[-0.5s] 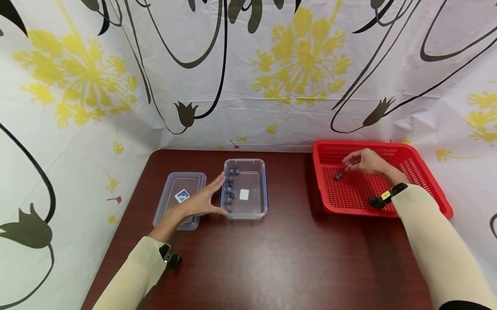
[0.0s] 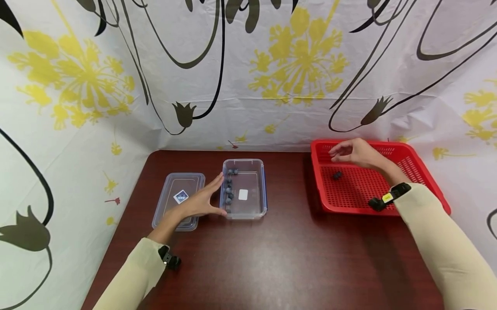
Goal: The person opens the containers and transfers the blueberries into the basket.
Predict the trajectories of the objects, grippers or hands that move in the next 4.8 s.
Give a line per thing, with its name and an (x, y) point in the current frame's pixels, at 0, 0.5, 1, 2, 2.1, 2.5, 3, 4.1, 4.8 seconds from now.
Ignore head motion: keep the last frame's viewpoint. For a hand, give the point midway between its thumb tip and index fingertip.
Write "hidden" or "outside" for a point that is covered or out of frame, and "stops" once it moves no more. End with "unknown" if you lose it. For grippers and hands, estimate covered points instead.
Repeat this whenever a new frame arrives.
blueberry: (231, 196) (231, 196) (231, 196) (231, 196) (231, 196) (231, 196) (230, 196) (232, 194) (240, 185)
right hand: (336, 158) (303, 162) (268, 169) (239, 191) (239, 192) (238, 197) (236, 199) (236, 196) (246, 187)

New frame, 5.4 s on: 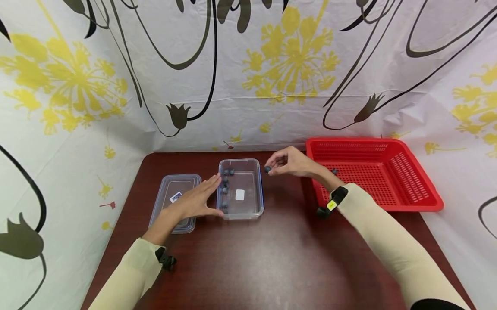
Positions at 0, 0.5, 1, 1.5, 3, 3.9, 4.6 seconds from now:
blueberry: (267, 169) (302, 157) (330, 158) (340, 170) (343, 174) stops
right hand: (273, 172) (308, 159) (335, 159) (346, 170) (344, 157) (287, 167) (243, 187)

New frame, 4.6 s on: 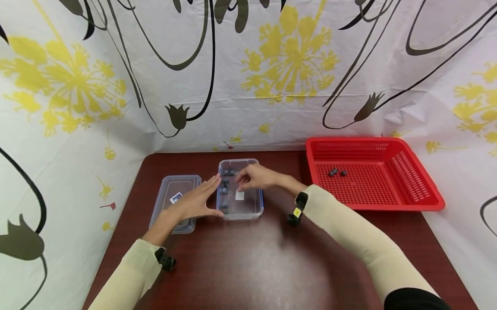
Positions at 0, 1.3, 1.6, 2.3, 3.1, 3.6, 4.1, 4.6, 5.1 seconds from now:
blueberry: (224, 205) (224, 205) (224, 204) (226, 202) (239, 193) (269, 178) (306, 166) (333, 167) (338, 176)
right hand: (242, 187) (231, 206) (230, 206) (230, 204) (245, 195) (274, 181) (311, 169) (337, 169) (344, 178)

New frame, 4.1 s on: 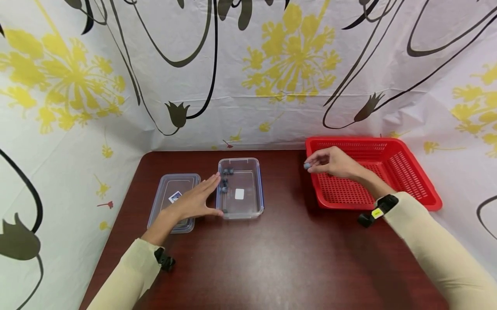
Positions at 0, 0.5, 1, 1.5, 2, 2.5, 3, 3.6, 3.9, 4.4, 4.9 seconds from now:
blueberry: (307, 165) (333, 167) (338, 175) (337, 179) (323, 187) hidden hidden hidden hidden hidden hidden
right hand: (311, 168) (337, 169) (343, 178) (341, 181) (343, 175) (325, 164) (292, 173) (257, 185) (244, 193) (236, 205) (233, 210)

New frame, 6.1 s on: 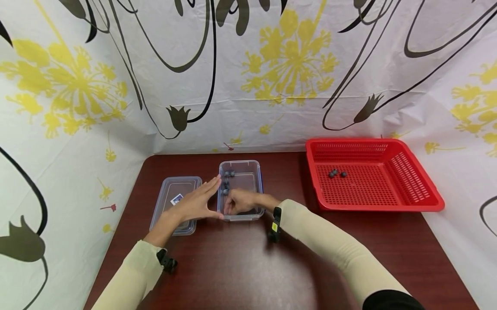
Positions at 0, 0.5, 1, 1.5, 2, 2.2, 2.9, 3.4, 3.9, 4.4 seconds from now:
blueberry: (227, 213) (228, 211) (232, 203) (238, 192) (255, 182) (267, 174) (312, 156) (335, 159) (339, 168) (340, 170)
right hand: (232, 215) (233, 211) (236, 203) (244, 192) (261, 183) (272, 177) (317, 157) (339, 159) (346, 168) (346, 171)

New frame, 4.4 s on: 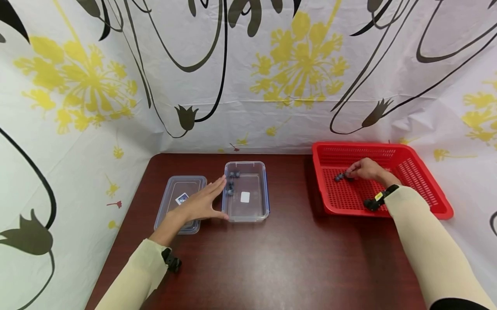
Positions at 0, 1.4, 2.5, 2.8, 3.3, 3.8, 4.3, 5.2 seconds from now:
blueberry: (230, 193) (230, 193) (230, 193) (230, 193) (230, 193) (230, 194) (232, 193) (244, 181)
right hand: (352, 175) (290, 165) (242, 187) (239, 190) (239, 193) (237, 196) (238, 194) (249, 184)

